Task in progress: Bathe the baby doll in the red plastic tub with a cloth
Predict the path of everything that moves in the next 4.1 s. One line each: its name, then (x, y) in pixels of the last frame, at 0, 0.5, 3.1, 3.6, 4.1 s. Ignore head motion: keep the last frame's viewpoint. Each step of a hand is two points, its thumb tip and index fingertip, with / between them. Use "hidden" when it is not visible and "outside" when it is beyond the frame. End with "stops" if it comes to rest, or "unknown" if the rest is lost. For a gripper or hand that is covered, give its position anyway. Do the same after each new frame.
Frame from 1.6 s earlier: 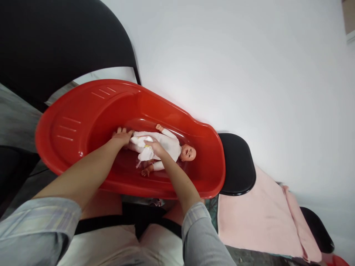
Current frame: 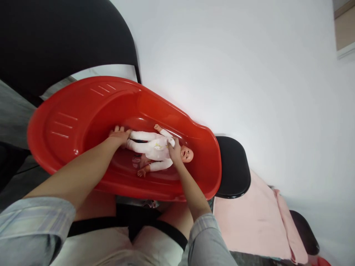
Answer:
baby doll with white body: (160, 148) (160, 148) (163, 146) (163, 149) (165, 140)
small white washcloth: (171, 142) (161, 142) (166, 177) stops
right hand: (167, 142)/(168, 138) (157, 162)/(158, 145) (168, 150)/(168, 149) (173, 146)/(172, 144) (179, 145)/(181, 141)

